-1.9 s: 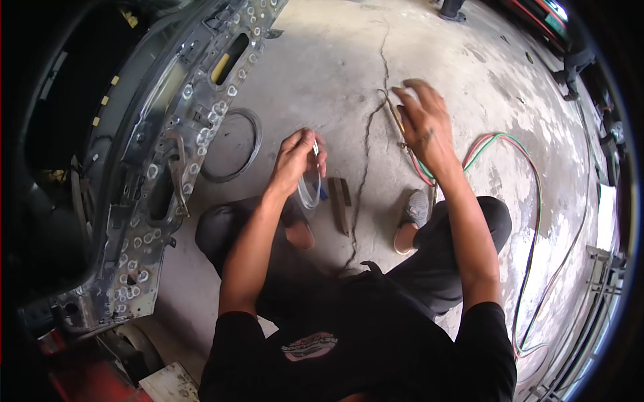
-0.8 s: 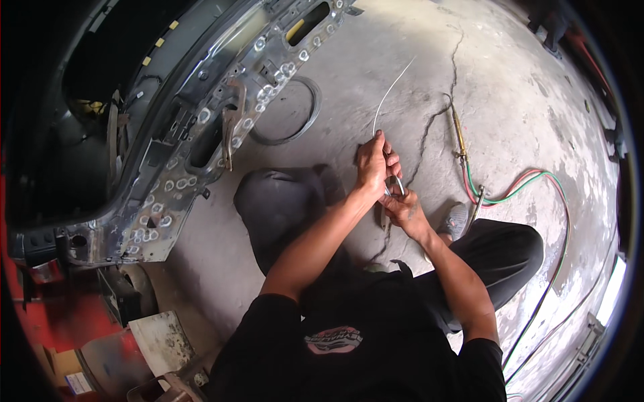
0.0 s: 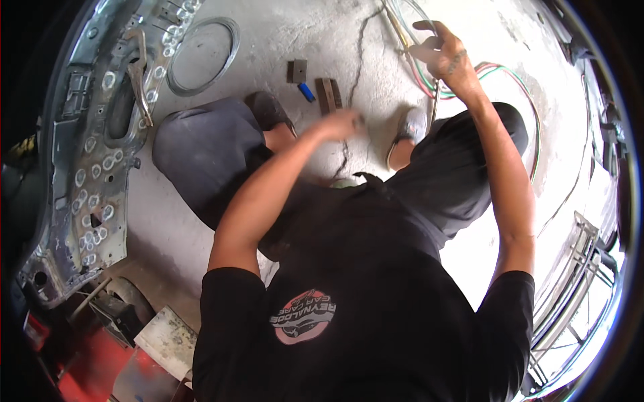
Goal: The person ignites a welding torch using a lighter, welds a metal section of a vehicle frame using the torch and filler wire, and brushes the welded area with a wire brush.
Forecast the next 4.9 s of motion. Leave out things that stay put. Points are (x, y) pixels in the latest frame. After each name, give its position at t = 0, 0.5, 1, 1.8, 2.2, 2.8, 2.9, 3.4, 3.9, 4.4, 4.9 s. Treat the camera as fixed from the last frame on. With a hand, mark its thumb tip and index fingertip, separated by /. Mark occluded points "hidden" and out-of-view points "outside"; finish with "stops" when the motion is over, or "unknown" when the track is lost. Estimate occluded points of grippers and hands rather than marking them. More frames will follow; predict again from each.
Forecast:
small bundle of filler wire: (411, 22) (421, 31) (428, 38) (411, 46) (453, 65) (438, 80) (421, 90) (334, 89) (270, 109) (272, 101) (272, 101)
metal hammer: (436, 100) (436, 100) (436, 100) (436, 100) (436, 100) (436, 100) (436, 100) (436, 100) (445, 109) (427, 75) (364, 64)
green canister used as a seat: (344, 184) (347, 184) (348, 205) hidden hidden hidden hidden hidden (347, 208) stops
left hand: (365, 132)/(362, 121) (334, 207)/(338, 208) (355, 240)/(365, 234) (340, 216)/(341, 215) (423, 194)/(411, 186) (416, 280)/(409, 270) (414, 270)/(408, 259) (324, 70)/(336, 74) (262, 91)/(262, 93) (298, 83)/(284, 76) (308, 97)/(300, 87)
right hand: (414, 49)/(417, 27) (427, 35)/(422, 19) (437, 44)/(432, 34) (421, 74)/(415, 47) (462, 99)/(465, 68) (451, 120)/(457, 78) (432, 123)/(439, 81) (343, 113)/(351, 78) (440, 122)/(446, 118) (419, 99)/(430, 91) (405, 56)/(418, 50)

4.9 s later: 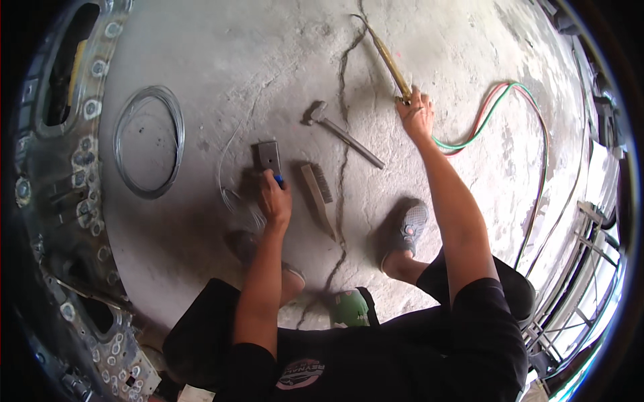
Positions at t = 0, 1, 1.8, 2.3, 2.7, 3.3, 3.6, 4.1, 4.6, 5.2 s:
brass welding torch: (389, 63) (293, 366) outside outside outside outside outside outside outside outside
blue lighter: (279, 181) (239, 382) (185, 299) (276, 306) (347, 385) (339, 363) (337, 363) (349, 352) (250, 360) (170, 340)
left hand: (284, 182)/(271, 172) (182, 307)/(200, 269) (131, 224)/(153, 222) (253, 245)/(261, 224) (334, 347)/(332, 329) (353, 333)/(353, 322) (351, 332)/(353, 325) (361, 324)/(364, 317) (229, 300)/(234, 269) (133, 277)/(139, 233)
right hand: (398, 102)/(413, 89) (319, 319)/(315, 281) (345, 360)/(341, 319) (378, 365)/(387, 302) (368, 354)/(393, 303) (365, 350)/(376, 308) (364, 346)/(376, 309) (366, 347)/(380, 307) (397, 374)/(410, 331) (410, 372)/(412, 330)

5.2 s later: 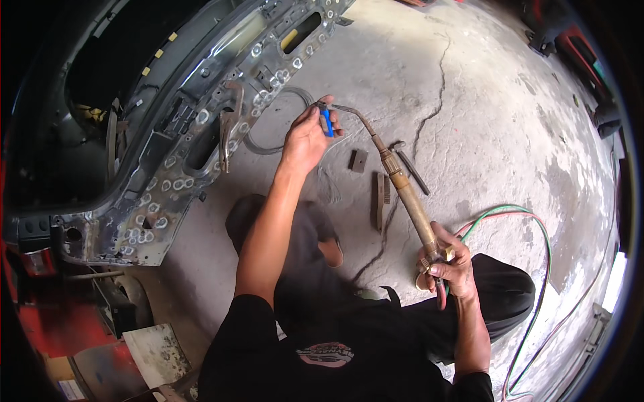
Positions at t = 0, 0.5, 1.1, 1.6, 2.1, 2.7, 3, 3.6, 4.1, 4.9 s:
brass welding torch: (406, 193) (405, 190) (408, 191) (403, 195) (402, 195) (407, 191) (419, 182) (415, 194) (405, 179) (444, 186)
blue lighter: (327, 122) (332, 123) (332, 119) (329, 121) (328, 121) (336, 119) (364, 147) (400, 188) (372, 198) (350, 207)
left hand: (316, 107)/(331, 99) (330, 113)/(337, 113) (322, 105)/(334, 111) (320, 102)/(336, 121) (322, 101)/(334, 118) (331, 105)/(339, 118) (383, 156)/(379, 164) (417, 193)/(414, 204) (405, 174)/(406, 187) (363, 262)/(363, 262)
right hand: (429, 269)/(434, 221) (428, 269)/(433, 222) (430, 270)/(437, 223) (426, 273)/(431, 225) (425, 269)/(428, 224) (427, 265)/(430, 221) (426, 251)/(436, 216) (426, 244)/(418, 229) (416, 204)/(407, 207) (456, 170)/(452, 153)

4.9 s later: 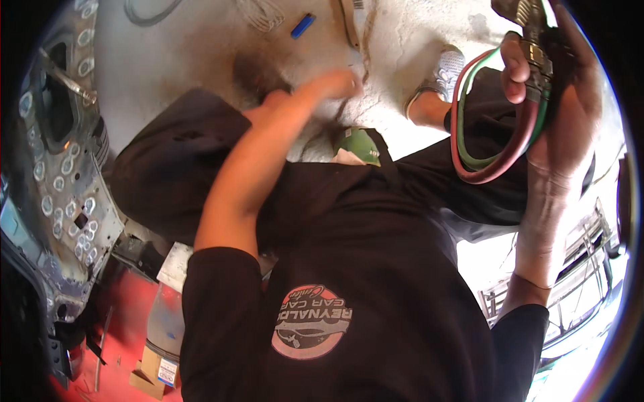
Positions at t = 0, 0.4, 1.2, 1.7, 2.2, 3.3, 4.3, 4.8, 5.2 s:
brass welding torch: (529, 18) (556, 30) (552, 41) (501, 20) (480, 17) (184, 20) (84, 65) (91, 50) (90, 50)
small bundle of filler wire: (262, 12) (262, 12) (280, 8) (278, 28) (187, 59) (150, 362) (103, 152) (100, 140) (99, 139)
green canister used as a seat: (357, 148) (370, 165) (351, 173) stops
left hand: (357, 94)/(357, 92) (384, 173)/(382, 171) (279, 1)/outside (264, 6)/(254, 5) outside/(216, 1) (125, 326)/(144, 305) (91, 127)/(85, 114) (85, 117)/(78, 107) (81, 115)/(75, 105)

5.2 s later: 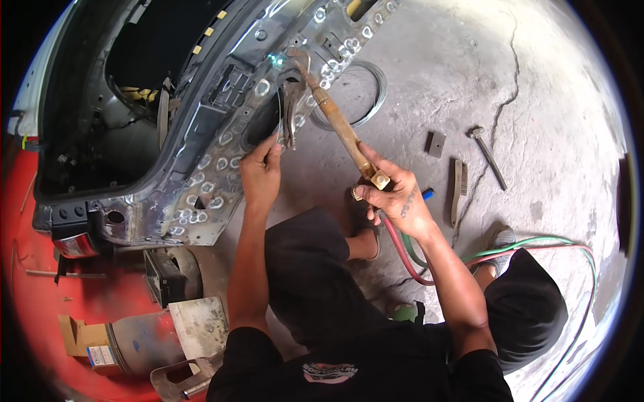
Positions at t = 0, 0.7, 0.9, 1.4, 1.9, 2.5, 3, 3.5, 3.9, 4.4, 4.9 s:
brass welding torch: (339, 124) (330, 125) (341, 123) (342, 133) (340, 124) (346, 125) (342, 126) (344, 123) (341, 125) (355, 121) (357, 118)
small bundle of filler wire: (266, 173) (258, 194) (321, 204) (362, 206) stops
wooden wire brush: (458, 191) (458, 191) (458, 191) (458, 191) (453, 185) (435, 196) (290, 153) (275, 125) (275, 126) (280, 99) (280, 108)
left hand: (278, 146)/(276, 136) (305, 175)/(306, 171) (369, 207)/(370, 204) (446, 209)/(438, 189) (458, 206)/(445, 194) (428, 216)/(427, 206) (288, 193)/(285, 183) (270, 163)/(259, 151) (271, 160)/(262, 152) (277, 130)/(264, 119) (278, 137)/(265, 127)
right hand: (358, 192)/(361, 149) (349, 192)/(351, 151) (356, 183)/(356, 151) (366, 200)/(365, 160) (371, 193)/(366, 153) (369, 191)/(365, 156) (367, 188)/(365, 155) (365, 182)/(364, 154) (366, 183)/(362, 151) (376, 185)/(373, 150) (377, 198)/(378, 151)

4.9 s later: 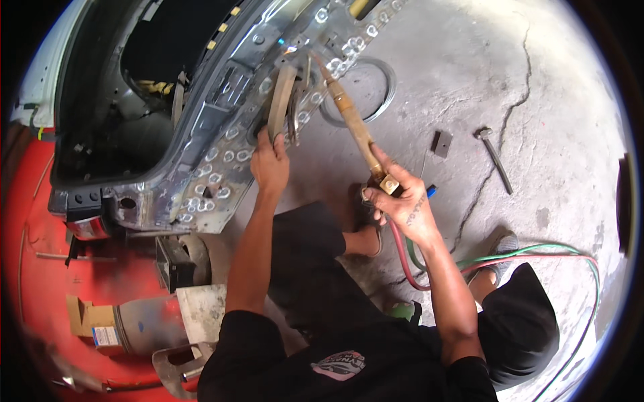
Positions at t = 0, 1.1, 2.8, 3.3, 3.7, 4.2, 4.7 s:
brass welding torch: (350, 116) (334, 124) (333, 124) (335, 124) (335, 121) (333, 124) (339, 119)
wooden wire brush: (279, 106) (279, 147) hidden (275, 136) (277, 129) (273, 126) (276, 120)
left hand: (279, 132)/(267, 123) (271, 176)/(269, 175) unknown
right hand: (368, 194)/(371, 148) (351, 189)/(353, 147) (349, 189)/(352, 152) (353, 182)/(356, 149) stops

